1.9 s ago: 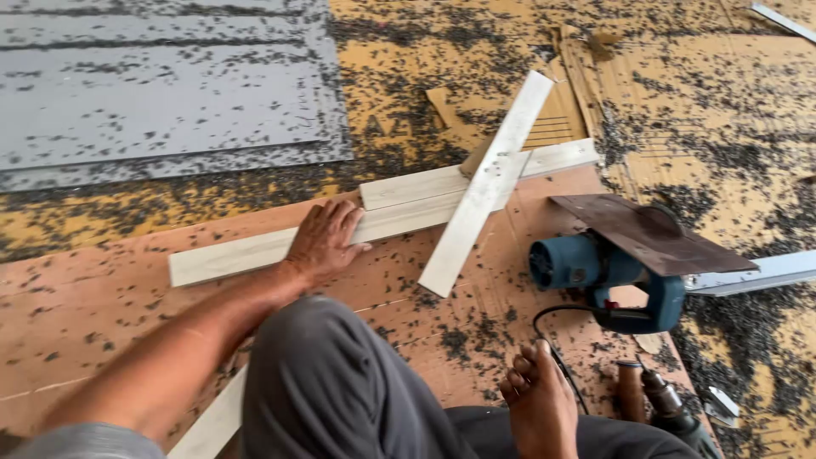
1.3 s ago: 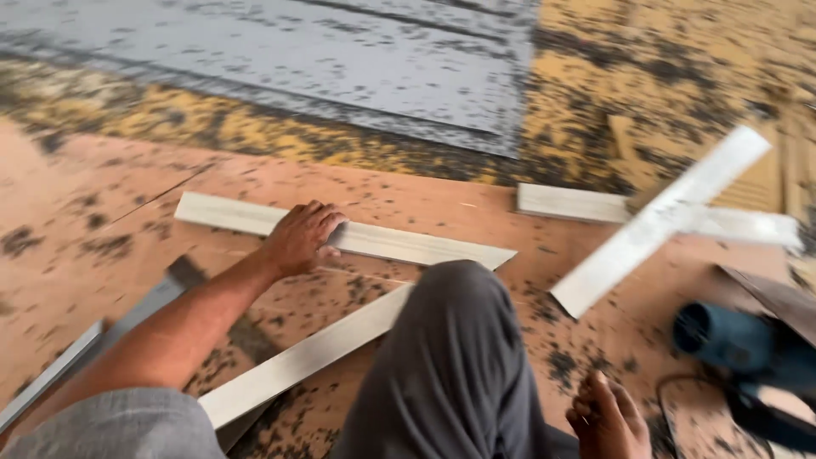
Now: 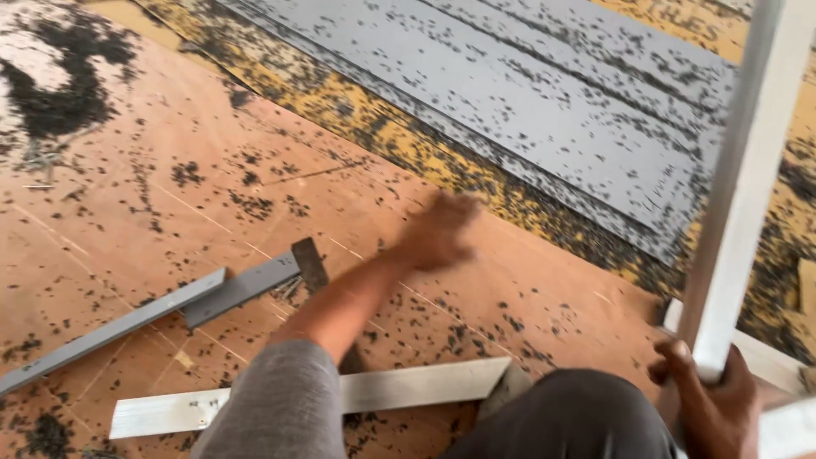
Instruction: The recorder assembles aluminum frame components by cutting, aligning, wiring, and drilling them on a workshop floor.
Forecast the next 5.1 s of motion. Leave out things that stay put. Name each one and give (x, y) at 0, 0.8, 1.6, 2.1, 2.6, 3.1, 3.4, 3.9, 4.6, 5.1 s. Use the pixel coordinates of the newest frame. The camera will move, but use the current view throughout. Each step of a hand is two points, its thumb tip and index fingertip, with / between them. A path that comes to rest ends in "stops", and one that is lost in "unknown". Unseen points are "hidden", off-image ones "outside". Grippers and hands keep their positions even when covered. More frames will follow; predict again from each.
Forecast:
plain mitered aluminum tube: (736, 191) (570, 252) (619, 303) (585, 298) (538, 238) (538, 238) (538, 238) (538, 238) (604, 350) (562, 325)
mitered aluminum tube with three holes: (347, 393) (298, 350) (397, 178) (397, 170) (397, 170) (397, 170) (397, 170) (397, 170) (415, 184) (412, 185)
dark metal try square: (314, 274) (314, 274) (314, 274) (314, 274) (312, 248) (271, 202) (271, 218) (260, 219) hidden hidden
left hand: (478, 252)/(478, 200) (396, 365)/(386, 323) (466, 227)/(477, 196) (454, 276)/(461, 236) (335, 328)/(357, 300) (303, 280)/(313, 255) (303, 301)/(315, 273) (293, 286)/(307, 259) (442, 209)/(450, 161) (471, 224)/(484, 186)
right hand: (669, 342)/(678, 350) (664, 401)/(670, 393) (622, 435)/(651, 422) outside (502, 288)/(512, 273) (504, 279)/(517, 257) (524, 227)/(531, 205) (614, 351)/(638, 347) (586, 370)/(622, 335) (543, 350)/(590, 330)

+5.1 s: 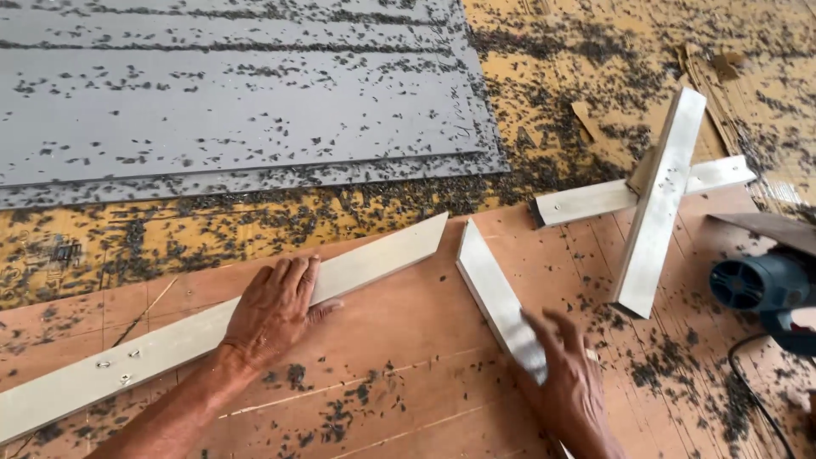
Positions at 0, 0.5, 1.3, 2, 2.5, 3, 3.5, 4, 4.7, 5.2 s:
plain mitered aluminum tube: (525, 347) (504, 361) (507, 360) (507, 353) (508, 354) (509, 353) (507, 359) (524, 366) stops
mitered aluminum tube with three holes: (223, 326) (241, 302) (250, 301) (250, 304) (253, 299) (254, 301) (250, 302) (251, 302) (243, 306) (245, 306)
left hand: (337, 309)/(309, 254) (365, 288)/(340, 238) (442, 256)/(443, 215) (445, 248)/(445, 212) (449, 247)/(445, 215) (450, 245)/(445, 218) (450, 250)/(448, 217) (456, 245)/(450, 218) (454, 254)/(453, 194) (456, 250)/(450, 174)
right hand: (511, 361)/(527, 307) (460, 278)/(485, 247) (460, 275)/(486, 222) (455, 268)/(486, 218) (453, 265)/(484, 217) (455, 263)/(484, 218) (455, 263)/(485, 217) (462, 252)/(481, 220) (460, 253)/(481, 208) (458, 252)/(482, 199)

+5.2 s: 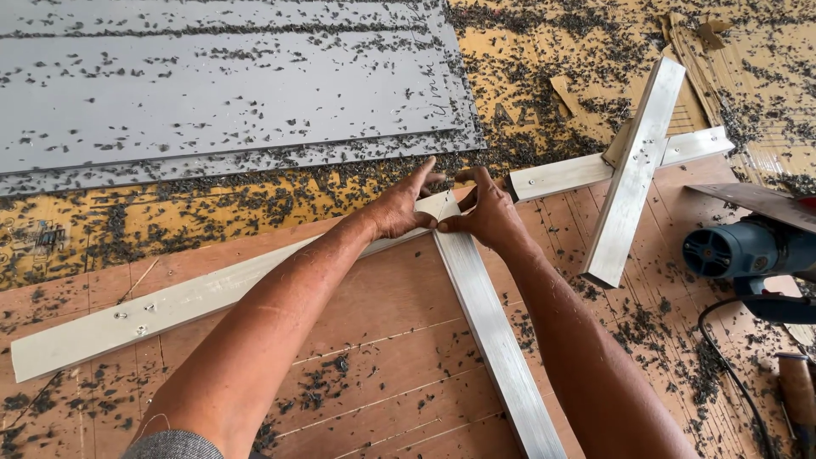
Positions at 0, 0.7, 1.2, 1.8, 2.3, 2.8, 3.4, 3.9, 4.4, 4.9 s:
plain mitered aluminum tube: (493, 331) (501, 338) (508, 347) (521, 354) stops
mitered aluminum tube with three holes: (232, 284) (240, 286) (273, 294) (273, 294) (273, 294) (273, 294) (273, 294) (273, 294) (273, 294) (276, 307)
dark metal try square: hidden hidden hidden outside outside outside outside outside (476, 384) (467, 356)
left hand: (438, 229)/(432, 154) (441, 226)/(438, 187) (300, 255)/(295, 209) outside outside outside outside outside (403, 348)/(389, 310) (432, 244)/(420, 221)
right hand: (438, 230)/(462, 177) (441, 224)/(461, 196) (447, 222)/(463, 195) (507, 190)/(502, 204) (483, 259)/(484, 254) (234, 404)/(231, 383) (278, 424)/(280, 402) outside/(398, 430) (479, 458)/(499, 380) (473, 389)/(491, 351)

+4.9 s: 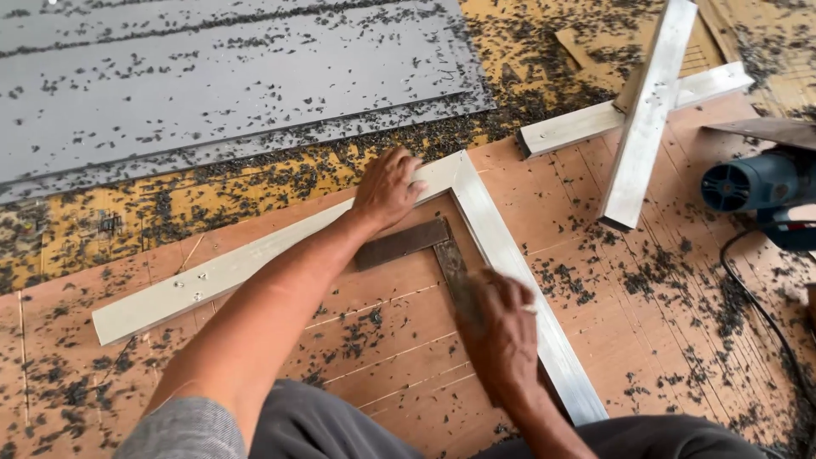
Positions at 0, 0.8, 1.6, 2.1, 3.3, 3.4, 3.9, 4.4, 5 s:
plain mitered aluminum tube: (525, 291) (499, 296) (499, 294) (510, 299) (506, 301) (507, 308) (509, 304) (507, 298) (515, 298)
mitered aluminum tube with three holes: (283, 245) (268, 237) (322, 196) (322, 196) (327, 192) (322, 190) (310, 197) (301, 237) (289, 230)
dark metal try square: (447, 261) (447, 261) (453, 247) (463, 235) (457, 222) (457, 225) (460, 226) (462, 235) (462, 235)
left hand: (425, 186)/(413, 165) (437, 181)/(421, 165) (428, 241)/(423, 211) (415, 237)/(416, 221) (419, 233)/(419, 221) (420, 234)/(418, 215) (424, 234)/(411, 185) (319, 271)/(301, 213) (315, 266)/(305, 217)
right hand: (460, 305)/(476, 269) (454, 206)/(471, 174) (451, 170)/(444, 154) (454, 176)/(450, 159) stops

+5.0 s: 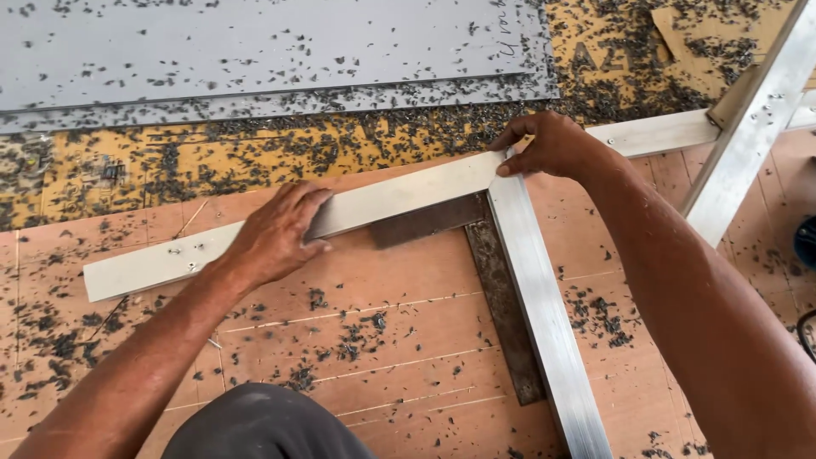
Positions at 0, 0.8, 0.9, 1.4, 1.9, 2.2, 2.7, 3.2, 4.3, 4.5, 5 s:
mitered aluminum tube with three holes: (300, 219) (287, 226) (285, 225) (306, 224) (321, 228) (322, 228) (312, 217) (302, 214) (306, 215) stops
left hand: (330, 251)/(326, 194) (391, 263)/(374, 188) (393, 263)/(374, 188) (397, 257)/(378, 186) (403, 260)/(382, 185) (403, 258)/(383, 184) (402, 254)/(382, 176) (403, 255)/(384, 174) (437, 242)/(418, 170) (452, 239)/(436, 168) (463, 231)/(447, 167)
right hand: (499, 174)/(497, 150) (503, 183)/(499, 158) (500, 185)/(497, 156) (508, 172)/(525, 156) (485, 196)/(524, 151) (484, 199)/(524, 151) (491, 195)/(530, 149) (491, 197)/(533, 149) (508, 180)/(531, 151) stops

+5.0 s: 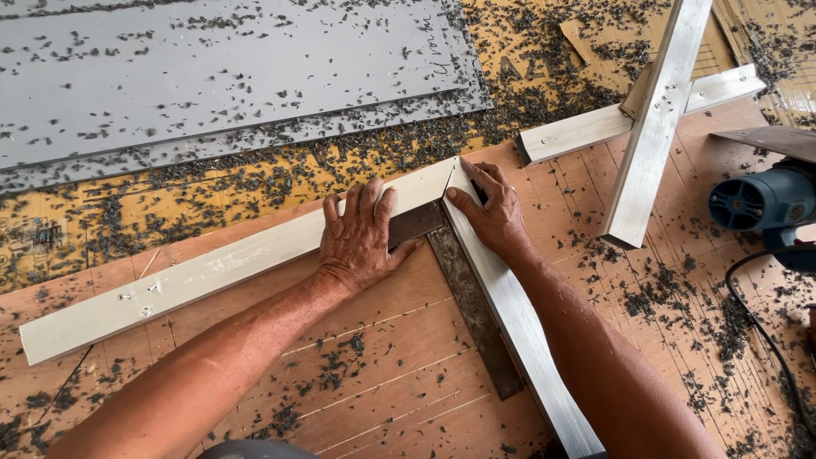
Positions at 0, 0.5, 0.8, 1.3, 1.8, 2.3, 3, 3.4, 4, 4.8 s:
plain mitered aluminum tube: (516, 312) (515, 315) (515, 316) (507, 326) (500, 328) (496, 324) (495, 320) (459, 201) stops
left hand: (413, 247)/(387, 188) (416, 249)/(389, 190) (416, 246)/(388, 186) (417, 244)/(390, 184) (412, 215)/(389, 189) (412, 199)/(406, 169) (411, 207)/(408, 171) (412, 189)/(408, 171) (412, 205)/(404, 182) (409, 200)/(404, 182)
right hand: (446, 192)/(464, 163) (445, 196)/(463, 166) (445, 198)/(465, 163) (423, 265)/(480, 187) (430, 256)/(478, 188) stops

